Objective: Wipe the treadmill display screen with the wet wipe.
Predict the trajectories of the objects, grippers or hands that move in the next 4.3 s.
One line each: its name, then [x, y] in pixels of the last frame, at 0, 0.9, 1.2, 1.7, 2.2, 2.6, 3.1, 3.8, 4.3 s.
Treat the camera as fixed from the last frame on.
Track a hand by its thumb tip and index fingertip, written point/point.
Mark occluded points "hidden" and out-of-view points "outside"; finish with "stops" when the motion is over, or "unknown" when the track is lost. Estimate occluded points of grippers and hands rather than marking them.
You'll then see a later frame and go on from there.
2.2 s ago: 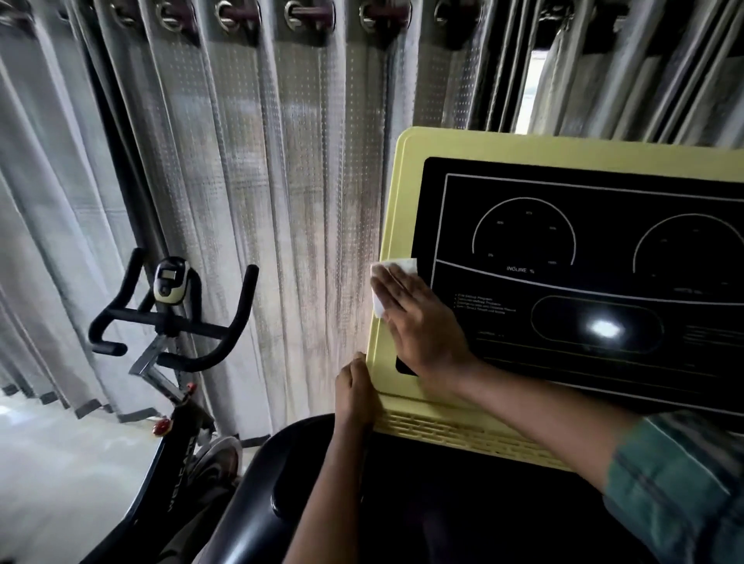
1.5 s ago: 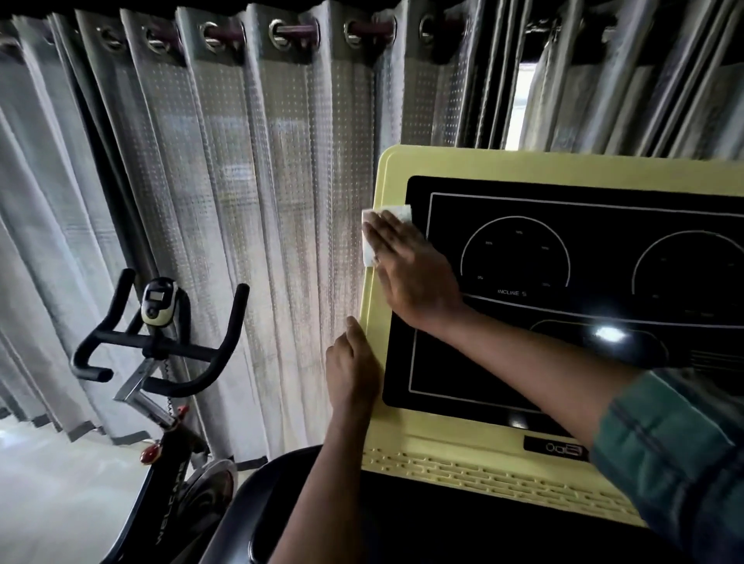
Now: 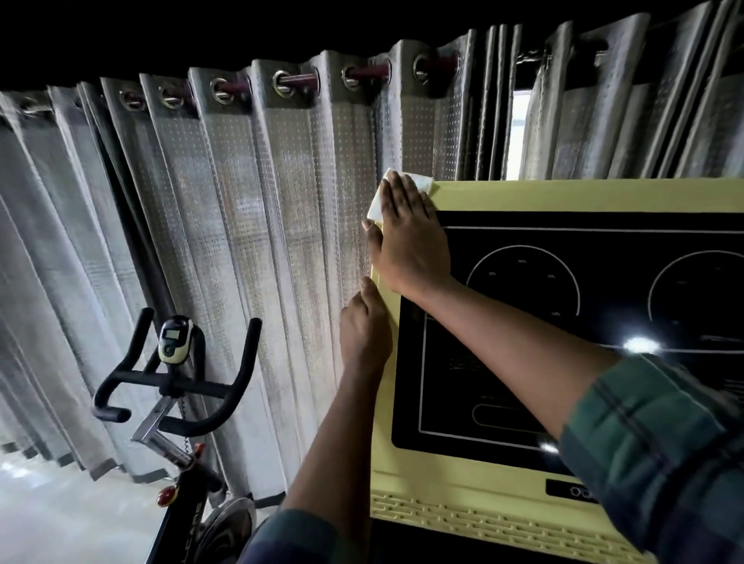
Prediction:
white wet wipe: [393, 192] [422, 186] [478, 188] [535, 190] [441, 188] [544, 188] [667, 187] [656, 187] outside
left hand: [363, 284]/[382, 304] [363, 277]/[383, 303] [363, 278]/[376, 297] [362, 277]/[377, 300] [363, 279]/[378, 305] [394, 235]/[377, 218] [511, 174]/[493, 188] [511, 176]/[493, 191] [678, 168]/[630, 194]
right hand: [372, 220]/[392, 179] [397, 216]/[414, 175] [453, 216]/[471, 174] [509, 213]/[531, 173] [418, 216]/[431, 175] [520, 219]/[533, 177] [639, 214]/[659, 174] [620, 216]/[649, 175] outside

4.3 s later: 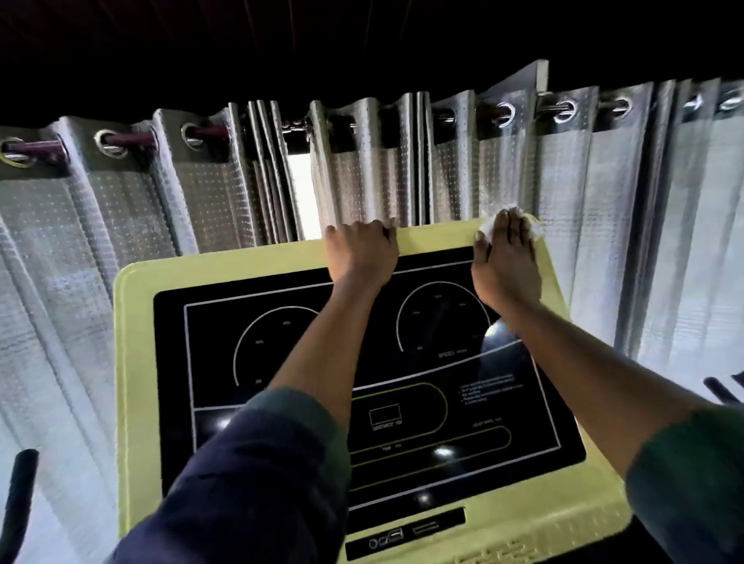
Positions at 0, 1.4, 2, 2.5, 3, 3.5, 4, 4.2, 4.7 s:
white wet wipe: [509, 223] [521, 246] [530, 238] [530, 246] [534, 268] [549, 336] [524, 236] [533, 261] [551, 342]
left hand: [393, 220]/[375, 242] [430, 214]/[413, 233] stops
right hand: [480, 237]/[508, 214] [501, 262]/[532, 232] [508, 251]/[539, 226] [505, 262]/[541, 235] [510, 285]/[546, 256] [528, 352]/[564, 320] [501, 253]/[536, 226] [510, 280]/[544, 251] [534, 359]/[567, 327]

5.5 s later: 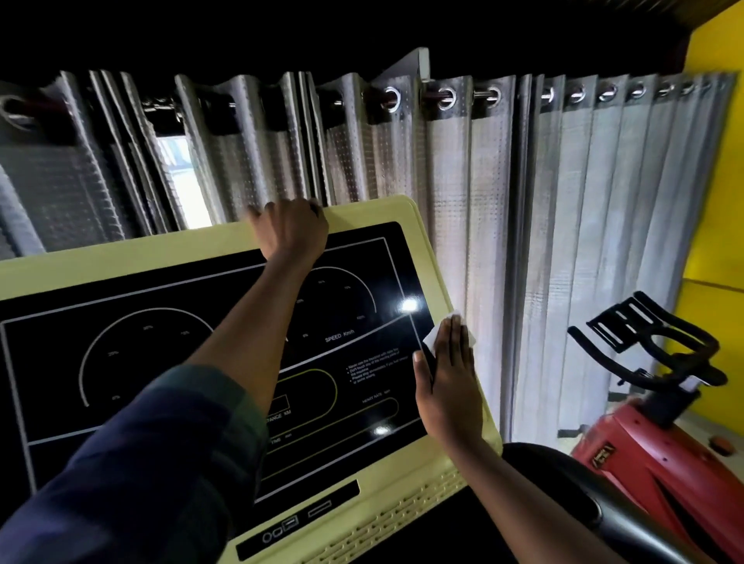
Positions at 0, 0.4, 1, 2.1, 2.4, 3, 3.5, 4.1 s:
white wet wipe: [445, 335] [453, 360] [467, 411] [397, 469] [361, 500] [310, 534] outside outside
left hand: [313, 199]/[304, 221] [363, 210]/[351, 203] [364, 214]/[352, 200] outside outside outside outside outside
right hand: [420, 354]/[451, 320] [428, 370]/[461, 341] [444, 424]/[479, 392] [360, 478]/[405, 451] [322, 508]/[373, 476] [267, 543]/[324, 503] outside outside

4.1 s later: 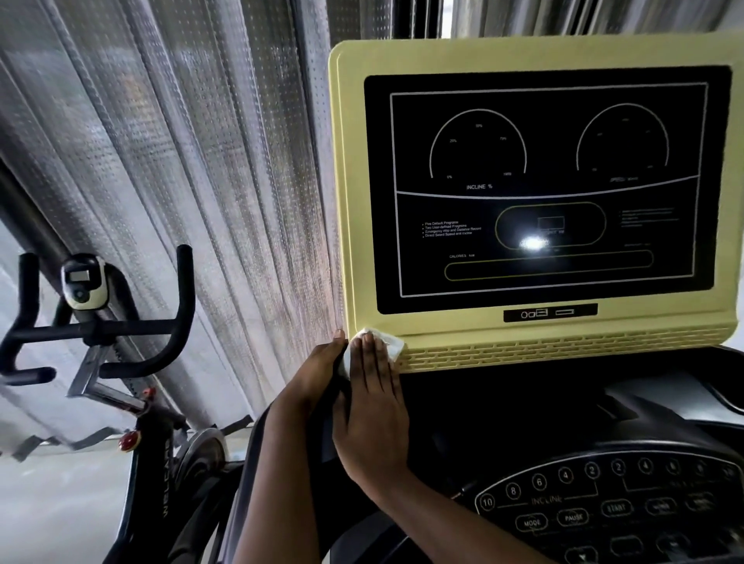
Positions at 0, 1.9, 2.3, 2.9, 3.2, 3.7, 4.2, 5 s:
white wet wipe: [372, 349] [625, 329] [703, 322] [736, 320] [715, 326] [681, 334] [603, 344] [423, 367]
left hand: [344, 331]/[369, 357] [342, 291]/[351, 305] [352, 298]/[328, 292] [346, 296]/[338, 302] [344, 292]/[343, 306] [346, 294]/[349, 308] [337, 294]/[335, 298] [352, 310]/[366, 317]
right hand: [344, 387]/[361, 340] [576, 315]/[631, 317] [664, 300]/[711, 309] [709, 306]/[743, 328] [689, 306]/[722, 330] [648, 308]/[691, 333] [563, 322]/[608, 339] [374, 397]/[421, 353]

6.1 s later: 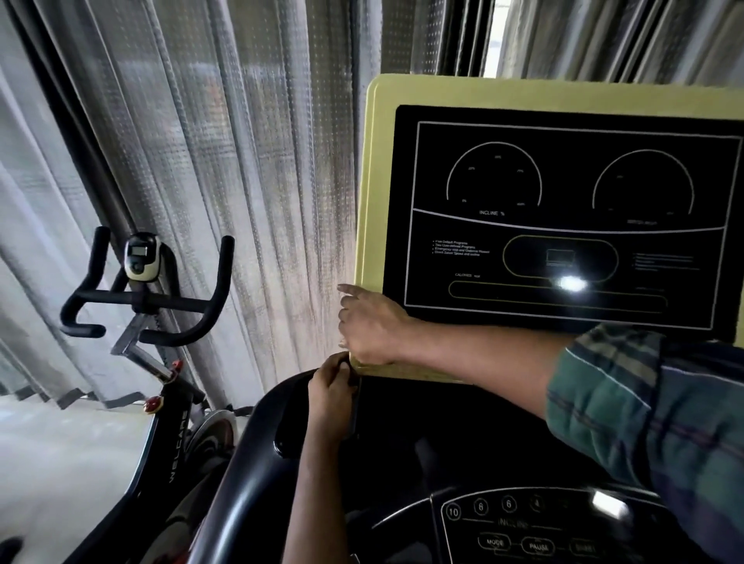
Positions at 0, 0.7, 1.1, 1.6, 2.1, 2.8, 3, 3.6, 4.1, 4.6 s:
white wet wipe: [358, 278] [355, 221] [356, 211] [359, 173] [358, 163] [364, 108] [366, 91] hidden hidden hidden
left hand: [343, 366]/[357, 356] [338, 300]/[361, 321] [340, 300]/[360, 318] [346, 254]/[359, 270] [345, 253]/[362, 273] [347, 211]/[357, 223] [348, 210]/[359, 224] [349, 205]/[362, 227] stops
right hand: [342, 341]/[359, 328] [340, 270]/[362, 260] [341, 259]/[361, 251] [343, 227]/[364, 222] [345, 211]/[363, 206] [345, 165]/[363, 165] [347, 150]/[360, 149] [368, 61]/[404, 94] [364, 70]/[397, 92] [401, 72]/[432, 102]

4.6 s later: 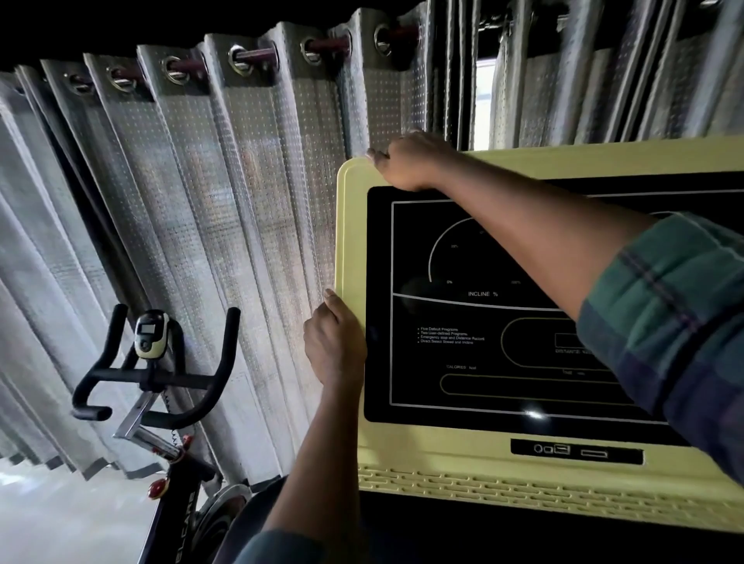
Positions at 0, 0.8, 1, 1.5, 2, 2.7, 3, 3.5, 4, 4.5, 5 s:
white wet wipe: hidden [426, 156] [433, 154] [455, 155] hidden hidden hidden hidden hidden hidden hidden
left hand: [324, 292]/[346, 314] [326, 293]/[340, 311] [325, 293]/[343, 315] [328, 291]/[349, 317] [354, 256]/[331, 244] [448, 144]/[437, 158] [520, 132]/[504, 147] [548, 136]/[528, 156] [658, 131]/[627, 150] [715, 125]/[670, 142] [713, 124]/[668, 146]
right hand: [368, 155]/[408, 178] [407, 156]/[445, 155] [410, 152]/[443, 146] [434, 148]/[451, 147] [476, 146]/[511, 159] [546, 135]/[559, 161] [574, 134]/[580, 159] [650, 123]/[670, 160] outside outside outside

